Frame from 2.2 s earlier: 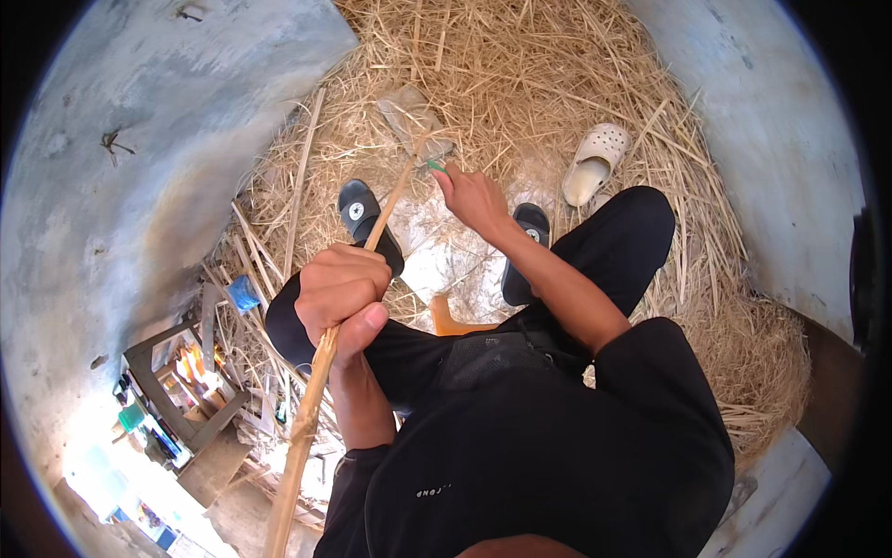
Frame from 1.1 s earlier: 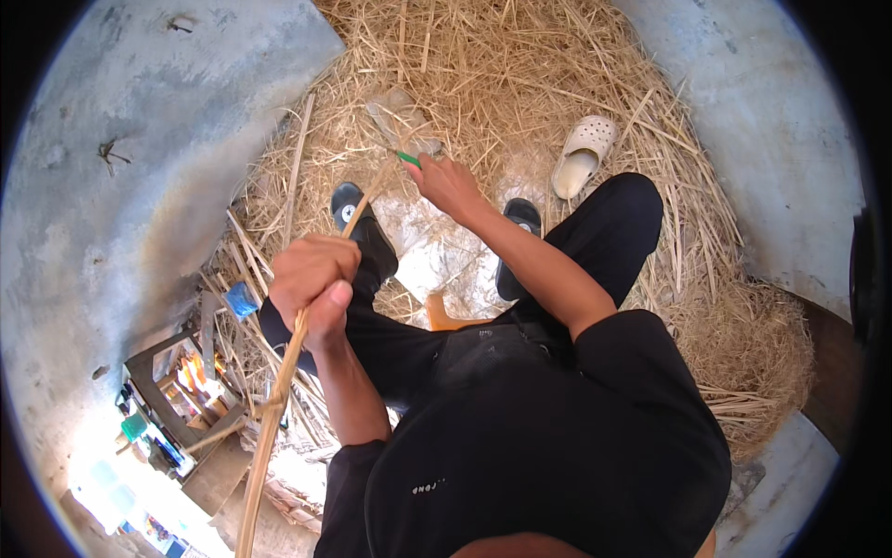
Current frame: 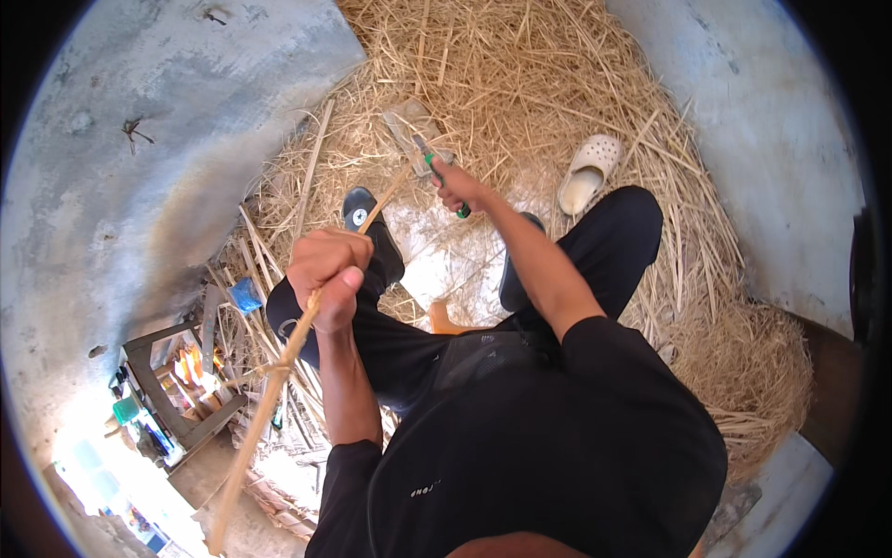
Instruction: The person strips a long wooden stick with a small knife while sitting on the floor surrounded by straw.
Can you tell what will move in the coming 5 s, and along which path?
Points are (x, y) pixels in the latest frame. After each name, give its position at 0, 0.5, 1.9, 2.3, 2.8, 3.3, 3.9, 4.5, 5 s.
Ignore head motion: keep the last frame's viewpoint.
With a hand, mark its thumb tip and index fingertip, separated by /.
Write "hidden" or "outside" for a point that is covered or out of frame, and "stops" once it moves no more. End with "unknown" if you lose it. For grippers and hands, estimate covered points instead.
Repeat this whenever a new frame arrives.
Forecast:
green-handled knife: (431, 162) (437, 163) (408, 172) (421, 171) (407, 173) (411, 169) (426, 162) (436, 146) (430, 160)
long bamboo strip: (330, 275) (357, 272) (320, 260) (329, 277) (333, 277) (318, 266) (324, 255) (320, 273) (333, 270)
left hand: (361, 279)/(339, 284) (388, 285)/(359, 285) (333, 262)/(323, 275) (347, 275)/(332, 279) (361, 278)/(338, 282) (338, 264)/(321, 272) (336, 262)/(322, 277) (342, 273)/(323, 281) (354, 272)/(334, 280)
right hand: (435, 159)/(439, 186) (436, 169)/(451, 175) (413, 186)/(424, 182) (424, 179)/(435, 180) (412, 184)/(424, 184) (416, 179)/(423, 178) (436, 169)/(446, 174) (432, 163)/(430, 177) (438, 171)/(446, 175)

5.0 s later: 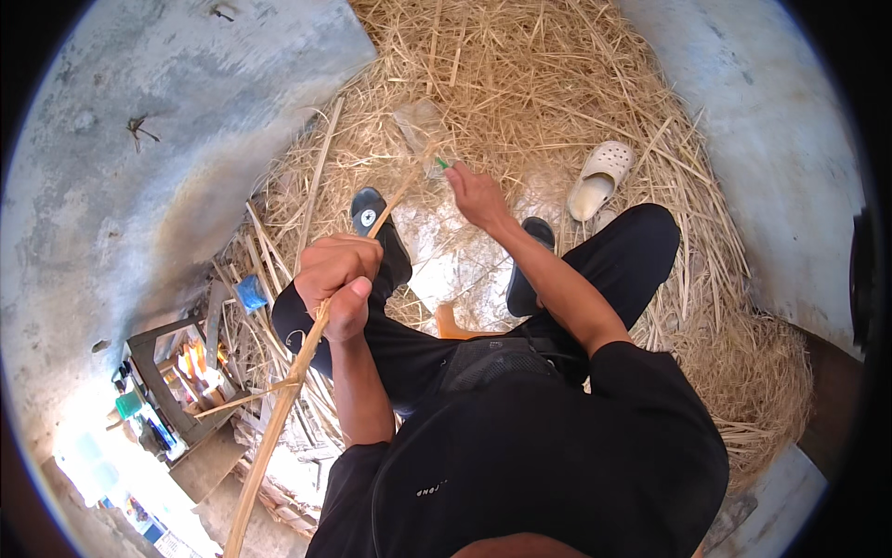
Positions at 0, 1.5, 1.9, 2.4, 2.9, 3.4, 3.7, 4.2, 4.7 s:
green-handled knife: (442, 163) (495, 178) (502, 187) (498, 184) (472, 173) (431, 134) (481, 135) (459, 145) (489, 147)
long bamboo strip: hidden hidden hidden hidden (226, 368) (135, 114) (311, 98) (332, 154) (324, 251)
left hand: (367, 286)/(345, 290) (382, 357)/(369, 355) (383, 364)/(374, 362) (346, 353)/(342, 350) (94, 310)/(97, 313) unknown
right hand: (449, 174)/(457, 178) (501, 186)/(503, 204) (506, 194)/(506, 207) (503, 191)/(505, 208) (480, 182)/(482, 199) (430, 154)/(425, 156) (479, 149)/(469, 161) (462, 162)/(454, 170) (492, 166)/(475, 175)

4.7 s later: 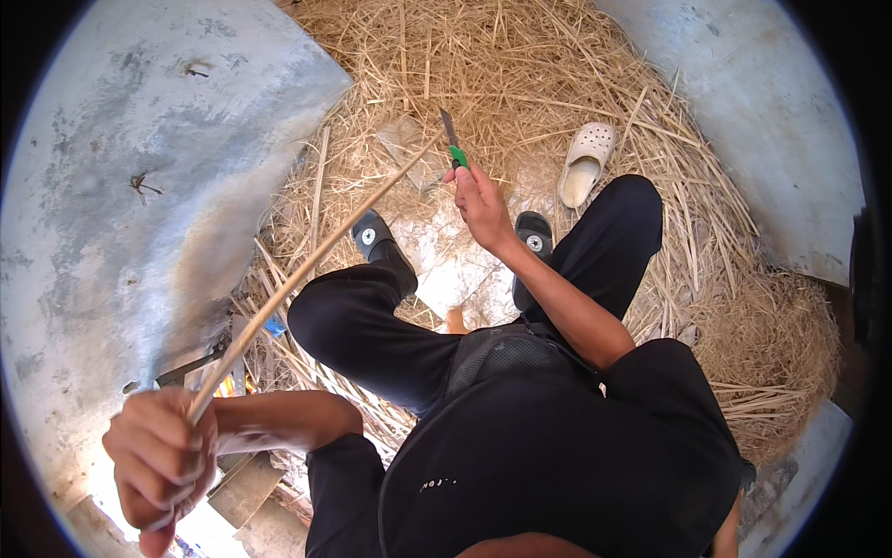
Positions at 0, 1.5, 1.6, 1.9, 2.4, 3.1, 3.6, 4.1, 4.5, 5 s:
green-handled knife: (456, 153) (405, 179) (404, 176) (426, 190) (471, 177) (412, 204) (414, 210) (409, 201) (435, 178) (431, 177)
long bamboo strip: (300, 273) (278, 293) (269, 293) (289, 291) (309, 294) (300, 298) (273, 307) (270, 304) (276, 306) (276, 296)
left hand: outside/(168, 481) (125, 514)/(164, 477) (120, 507)/(163, 473) (120, 491)/(169, 465) (169, 530)/(198, 493) (169, 537)/(196, 497) (148, 551)/(183, 479) (133, 536)/(188, 477) (138, 541)/(185, 474) (133, 531)/(183, 470)
right hand: (461, 172)/(449, 182) (408, 185)/(426, 192) (410, 182)/(427, 190) (433, 198)/(451, 202) (468, 183)/(476, 192) (419, 217)/(431, 218) (422, 220)/(431, 229) (412, 208)/(423, 210) (435, 183)/(451, 186) (431, 184)/(446, 188)

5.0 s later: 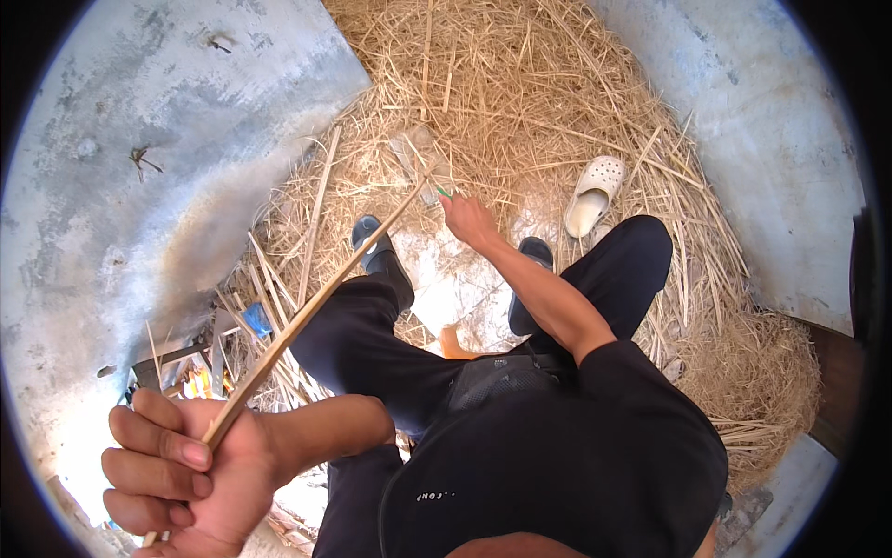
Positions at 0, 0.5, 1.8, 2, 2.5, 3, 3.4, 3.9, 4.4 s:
green-handled knife: (443, 193) (435, 189) (478, 200) (436, 207) (443, 191) (430, 215) (462, 201) (430, 216) (415, 203)
long bamboo strip: (307, 314) (305, 327) (337, 325) (307, 306) (304, 304) (330, 322) (318, 320) (338, 311) (330, 376)
right hand: (443, 201)/(457, 206) (439, 183)/(440, 207) (476, 206)/(484, 209) (442, 217)/(449, 219) (455, 206)/(455, 220) (430, 225)/(442, 229) (465, 212)/(472, 225) (431, 224)/(445, 228) (424, 214)/(440, 217)

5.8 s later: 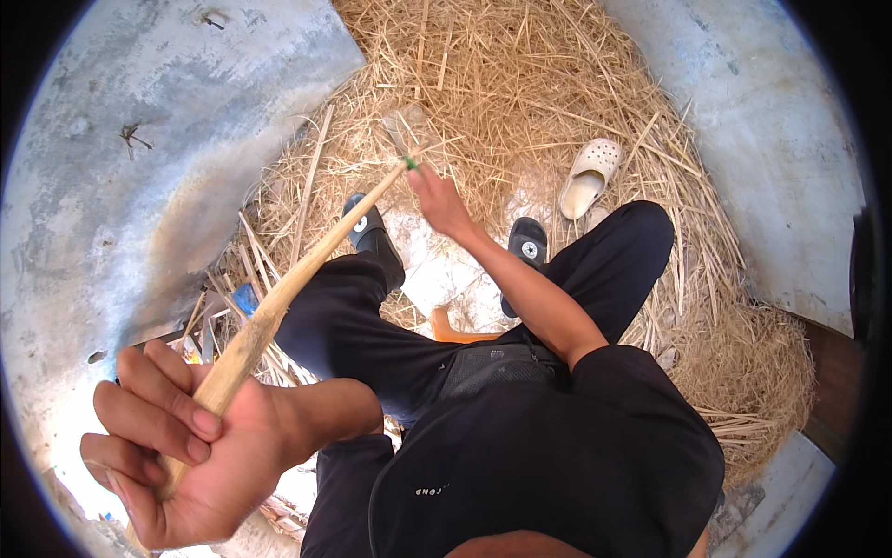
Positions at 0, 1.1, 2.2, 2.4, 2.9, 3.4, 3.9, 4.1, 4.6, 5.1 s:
green-handled knife: (410, 163) (425, 166) (424, 157) (427, 170) (463, 176) (443, 162) (422, 155) (461, 174) (465, 171) (433, 154)
long bamboo strip: (293, 283) (310, 282) (305, 254) (300, 254) (281, 243) (312, 225) (305, 223) (303, 220) (289, 226) (297, 221)
left hand: (120, 480)/(172, 473) (154, 505)/(199, 495) (131, 478)/(170, 480) (119, 463)/(161, 469) (77, 485)/(121, 429) unknown
right hand: (412, 177)/(412, 186) (426, 172)/(438, 183) (427, 173)/(431, 179) (427, 176)/(436, 186) (461, 188)/(454, 189) (438, 170)/(446, 174) (433, 164)/(443, 168) (460, 173)/(468, 181) (458, 175)/(467, 180) (442, 172)/(451, 178)

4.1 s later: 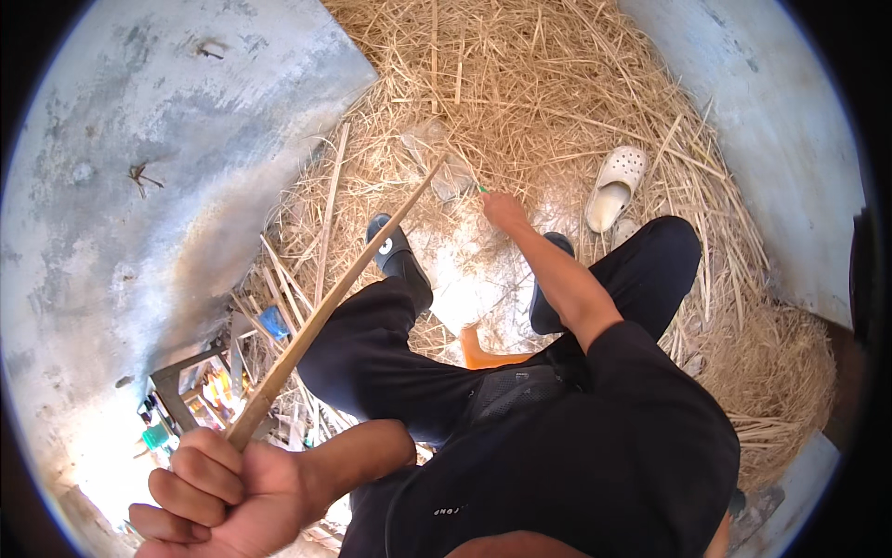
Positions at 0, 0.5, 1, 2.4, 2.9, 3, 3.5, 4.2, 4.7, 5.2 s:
green-handled knife: (482, 190) (486, 187) (453, 173) (465, 168) (439, 167) (478, 172) (458, 135) (486, 152) (457, 207) (391, 254)
long bamboo strip: (328, 304) (314, 317) (321, 314) (328, 294) (323, 299) (323, 295) (337, 312) (333, 322) (317, 359) (317, 364)
left hand: (137, 552)/(213, 529) outside/(216, 537) outside/(223, 551) (137, 539)/(205, 547) (139, 533)/(204, 540) (137, 533)/(202, 540) (144, 535)/(212, 542) outside/(250, 553) outside/(247, 544) outside/(103, 526)
right hand: (482, 190)/(490, 196) (480, 192)/(489, 195) (463, 191)/(473, 196) (466, 172)/(480, 176) (453, 178)/(461, 182) (468, 179)/(477, 184) (446, 146)/(443, 154) (498, 170)/(493, 167) (452, 215)/(452, 218) (387, 268)/(378, 251)

